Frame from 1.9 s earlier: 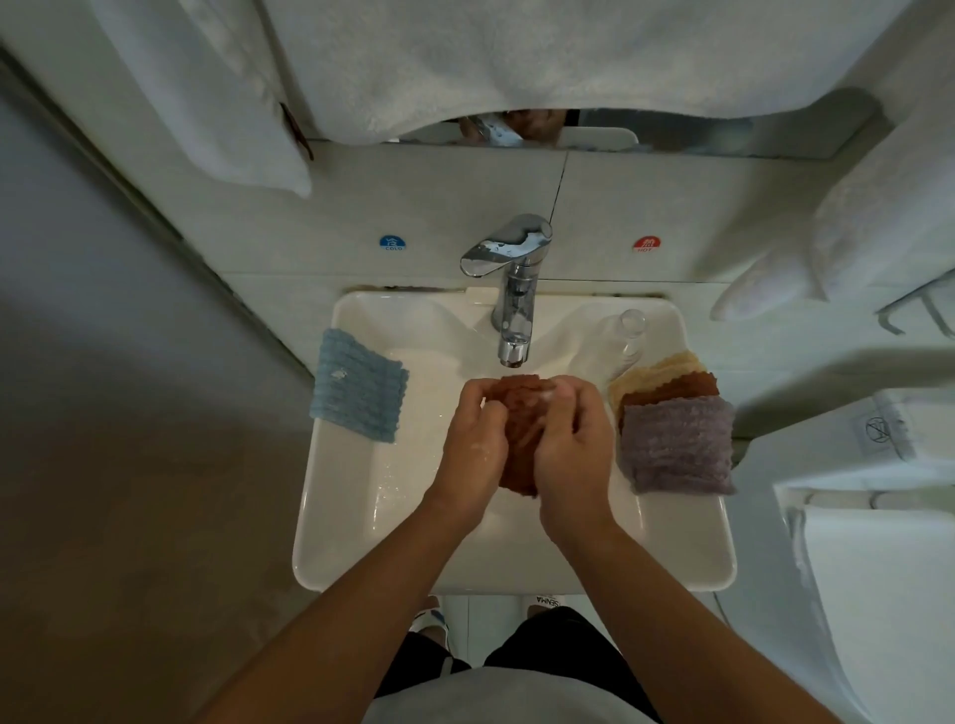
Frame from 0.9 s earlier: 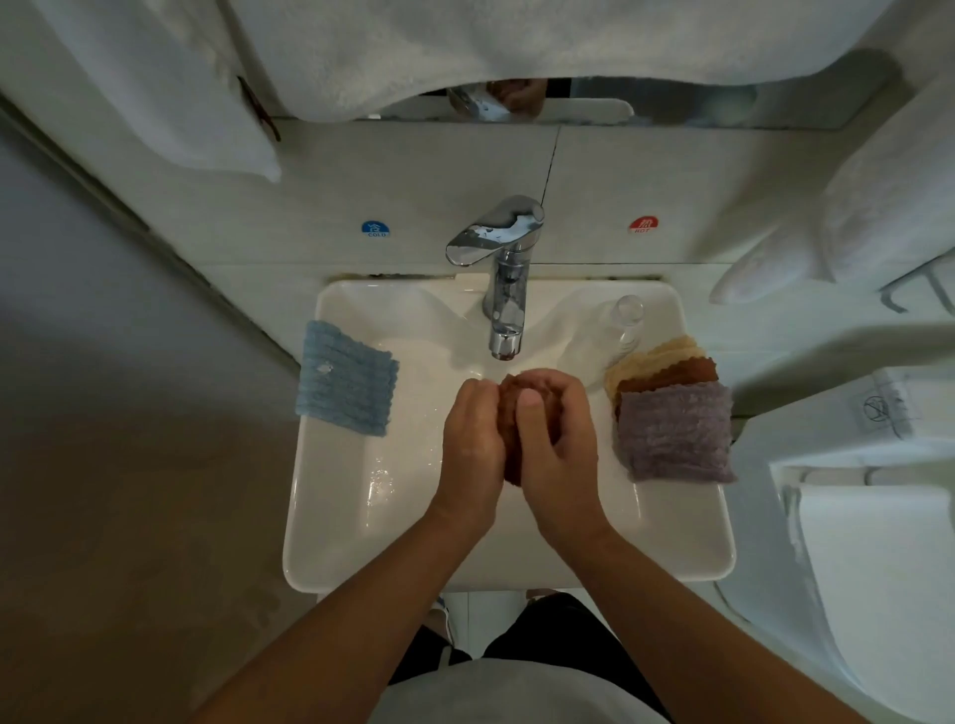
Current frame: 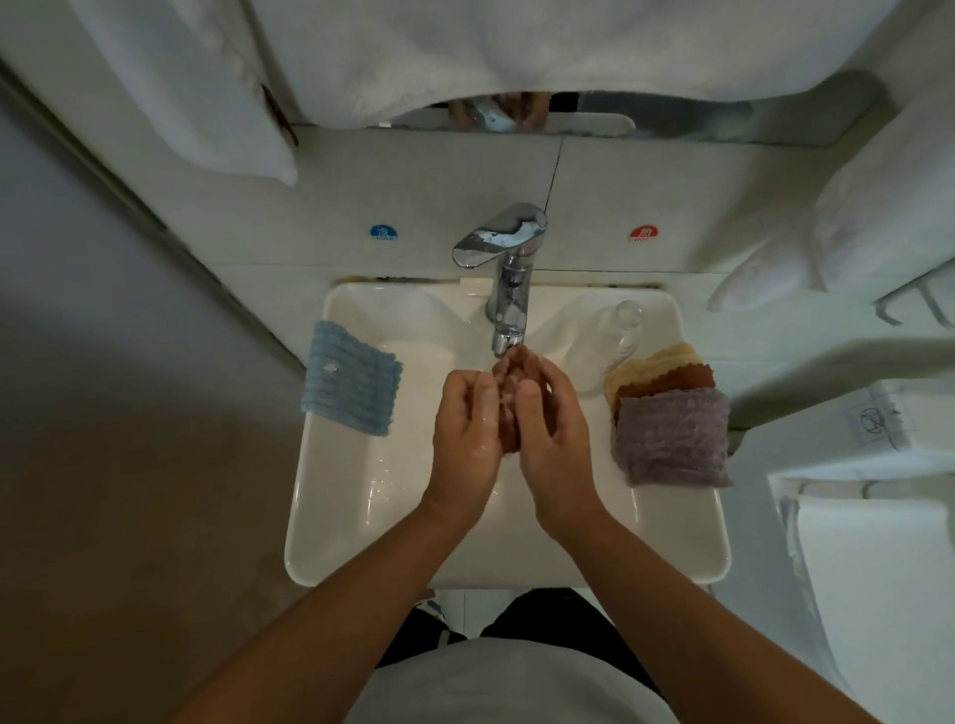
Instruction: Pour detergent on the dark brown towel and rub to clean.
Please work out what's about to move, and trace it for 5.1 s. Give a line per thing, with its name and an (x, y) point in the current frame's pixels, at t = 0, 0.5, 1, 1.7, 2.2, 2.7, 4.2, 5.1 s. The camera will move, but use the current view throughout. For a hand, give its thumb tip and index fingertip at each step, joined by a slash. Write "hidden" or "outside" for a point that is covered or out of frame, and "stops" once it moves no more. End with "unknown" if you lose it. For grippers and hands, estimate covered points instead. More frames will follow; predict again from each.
dark brown towel: (510, 413) (510, 429) (516, 416) (496, 417) (482, 425) (479, 424) (513, 422) (503, 424)
left hand: (486, 378)/(498, 391) (487, 385)/(498, 417) (497, 378)/(510, 404) (487, 376)/(495, 391) (471, 371)/(477, 398) (467, 349)/(468, 367) (491, 382)/(504, 372) (472, 384)/(489, 371)
right hand: (527, 382)/(522, 357) (527, 367)/(515, 381) (527, 367)/(517, 392) (510, 374)/(502, 402) (492, 383)/(485, 408) (485, 379)/(479, 408) (523, 378)/(515, 405) (513, 369)/(500, 399)

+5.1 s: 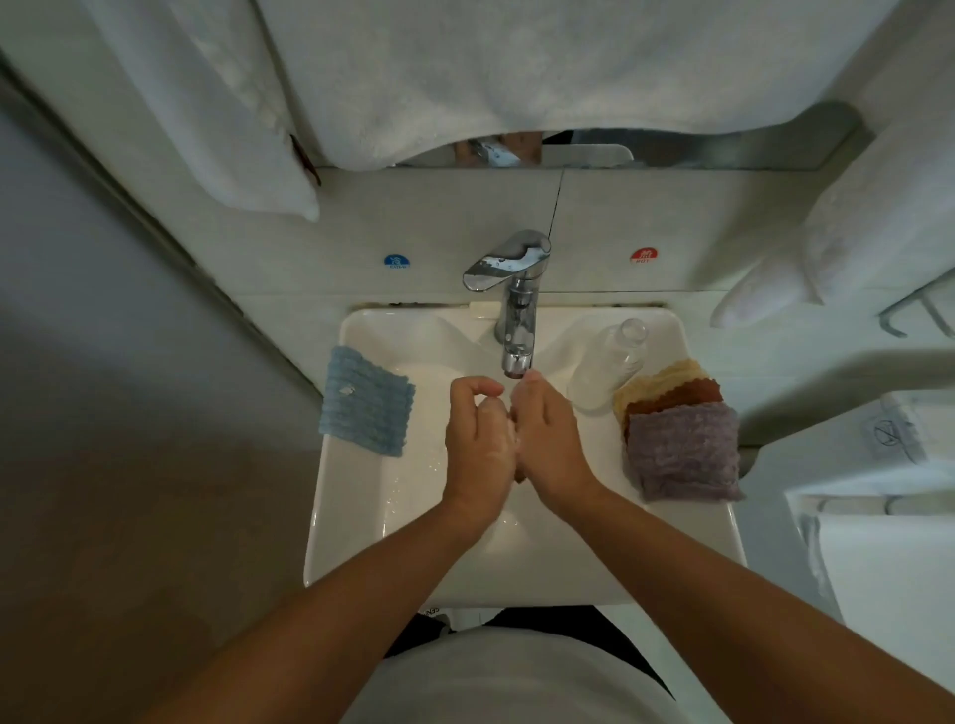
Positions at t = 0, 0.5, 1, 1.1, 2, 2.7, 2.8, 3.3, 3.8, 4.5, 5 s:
dark brown towel: (515, 440) (510, 446) (512, 438) (513, 438) (481, 448) (513, 448) (485, 436) (514, 443) (499, 423) (501, 444) (513, 448)
left hand: (483, 402)/(500, 390) (505, 375)/(505, 381) (481, 346)/(486, 310) (486, 340)/(490, 304) (459, 394)/(470, 423) (494, 406)/(508, 421) (469, 398)/(484, 421) (513, 430)/(508, 427) (480, 402)/(489, 413) (489, 404)/(492, 417) (507, 395)/(519, 424)
right hand: (523, 387)/(511, 416) (499, 430)/(499, 414) (515, 453)/(514, 419) (515, 453)/(515, 419) (466, 389)/(471, 410) (519, 395)/(517, 411) (488, 406)/(488, 420) (503, 417)/(514, 429) (499, 432)/(518, 412) (510, 408)/(509, 420) (507, 398)/(515, 408)

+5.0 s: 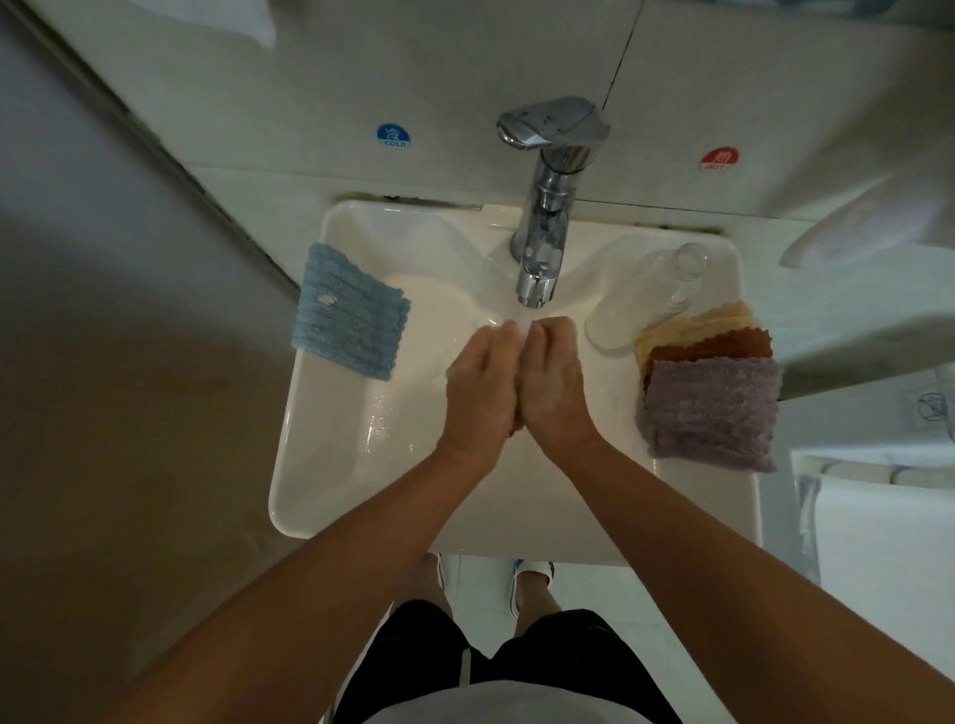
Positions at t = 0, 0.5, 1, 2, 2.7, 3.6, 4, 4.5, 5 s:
dark brown towel: (518, 388) (500, 371) (502, 378) (503, 378) (519, 373) (527, 379) (523, 368) (538, 366) (517, 374)
left hand: (518, 325)/(528, 360) (487, 330)/(482, 330) (485, 335)/(507, 351) (489, 328)/(499, 339) (507, 329)/(506, 344) (524, 346)/(528, 343) (532, 340)/(530, 339) (534, 351)/(514, 353) (501, 347)/(515, 344)
right hand: (517, 327)/(525, 340) (492, 364)/(497, 363) (508, 373)/(528, 331) (513, 345)/(514, 356) (525, 311)/(530, 314) (520, 311)/(528, 314) (512, 325)/(526, 317) (557, 304)/(546, 327) (528, 343)/(530, 331)

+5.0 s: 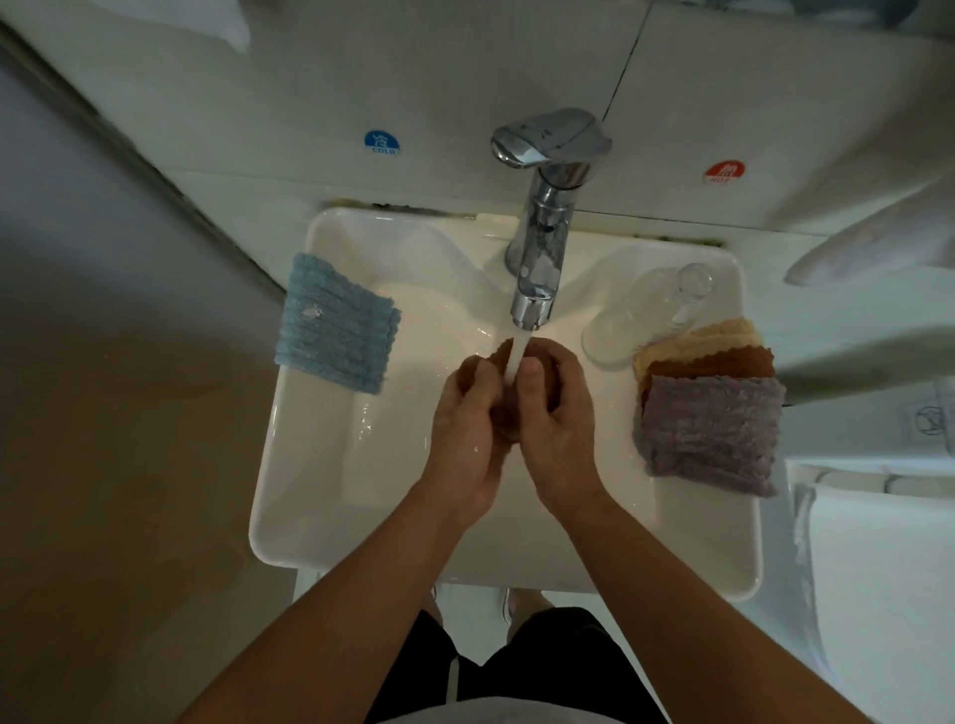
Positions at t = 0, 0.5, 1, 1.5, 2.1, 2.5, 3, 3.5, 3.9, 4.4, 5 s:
dark brown towel: (510, 394) (503, 412) (491, 395) (492, 408) (507, 388) (525, 403) (491, 394) (514, 389) (513, 405) (510, 392) (500, 407)
left hand: (494, 366)/(509, 362) (486, 350)/(510, 373) (455, 342)/(473, 352) (500, 362)/(500, 375) (495, 368)/(492, 365) (519, 369)/(523, 391) (490, 342)/(489, 364) (510, 352)/(512, 375) (512, 358)/(491, 373) (502, 365)/(501, 364) (477, 354)/(487, 365)
right hand: (523, 363)/(525, 348) (524, 348)/(517, 365) (481, 381)/(484, 377) (509, 358)/(503, 385) (508, 353)/(515, 354) (532, 340)/(527, 355) (506, 358)/(505, 379) (526, 327)/(517, 343) (530, 331)/(519, 365) (529, 358)/(533, 342) (514, 362)/(506, 386)

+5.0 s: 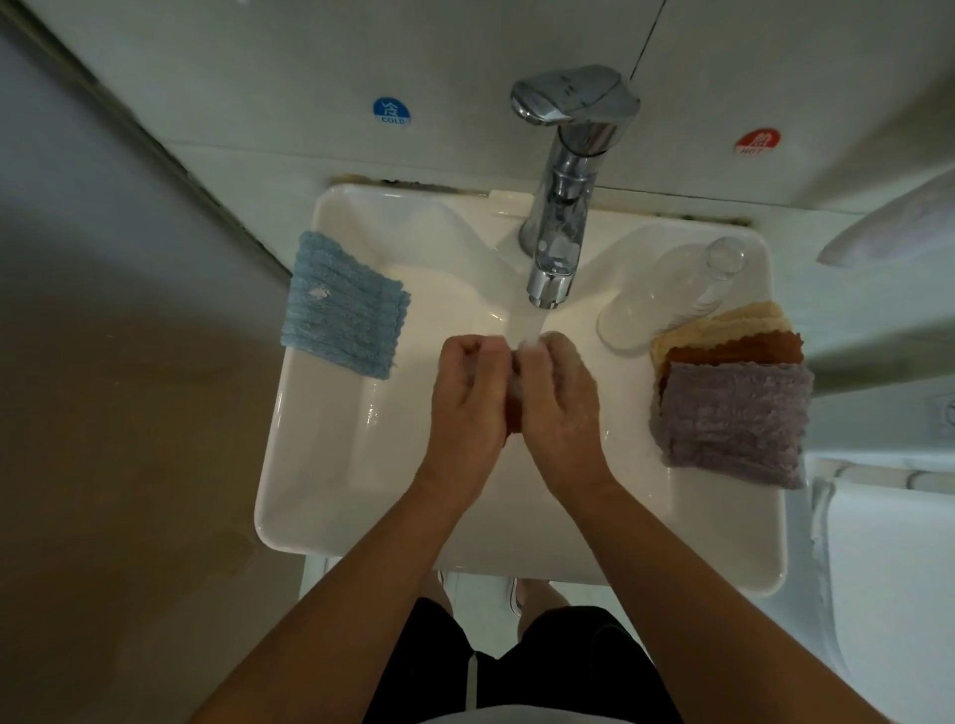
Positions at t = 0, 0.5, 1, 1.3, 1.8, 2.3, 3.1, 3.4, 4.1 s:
dark brown towel: (513, 391) (516, 377) (505, 369) (533, 362) (522, 389) (498, 379) (522, 367) (529, 378) (542, 362)
left hand: (491, 335)/(501, 347) (504, 336)/(521, 354) (499, 319)/(499, 323) (537, 318)/(520, 321) (501, 343)/(520, 346) (481, 310)/(490, 332) (506, 331)/(522, 353) (527, 355)/(530, 349) (541, 312)/(535, 317)
right hand: (529, 344)/(520, 369) (523, 347)/(521, 347) (517, 356)/(513, 360) (546, 314)/(560, 309) (548, 337)/(526, 330) (517, 337)/(500, 355) (519, 330)/(517, 340) (546, 321)/(534, 325) (559, 321)/(540, 335)

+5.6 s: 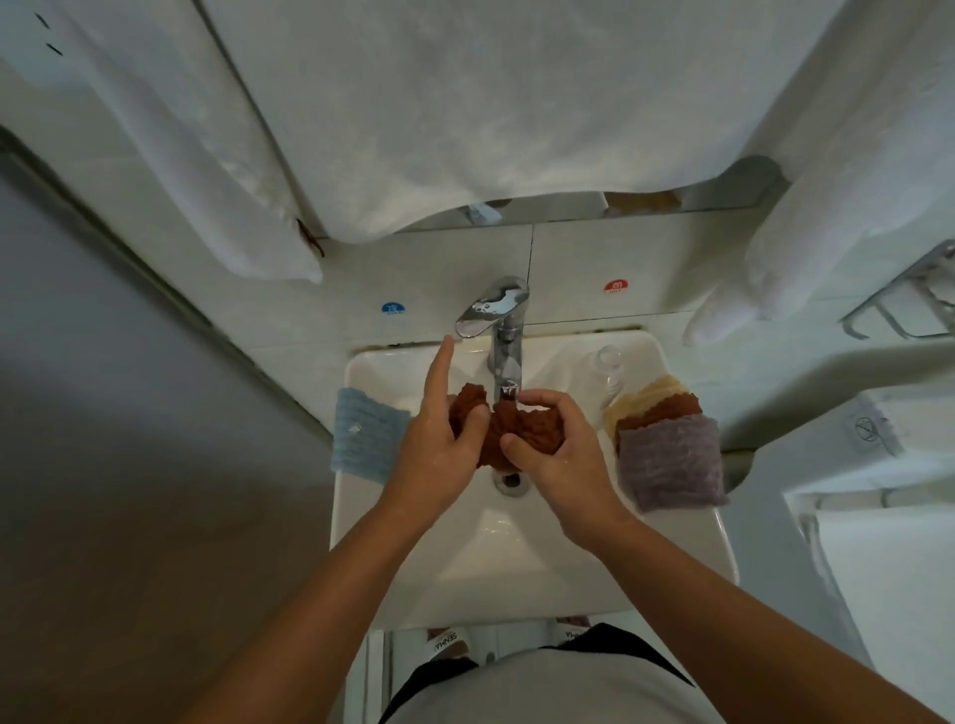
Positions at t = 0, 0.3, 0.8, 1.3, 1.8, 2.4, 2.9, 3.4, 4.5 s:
dark brown towel: (506, 427) (509, 489) (496, 470) (500, 468) (510, 476) (505, 470) (501, 491) (496, 488) hidden
left hand: (483, 405)/(451, 337) (485, 429)/(505, 449) (482, 437)/(498, 458) (468, 427)/(487, 431) (494, 459)/(515, 474) (492, 427)/(511, 455) (483, 426)/(510, 463) (471, 426)/(482, 456) (479, 427)/(503, 460)
right hand: (507, 441)/(520, 406) (502, 472)/(497, 471) (505, 427)/(491, 459) (504, 426)/(492, 449) (507, 454)/(496, 449) (509, 429)/(505, 449) (509, 432)/(500, 471) (502, 414)/(481, 458) (498, 430)/(492, 467)

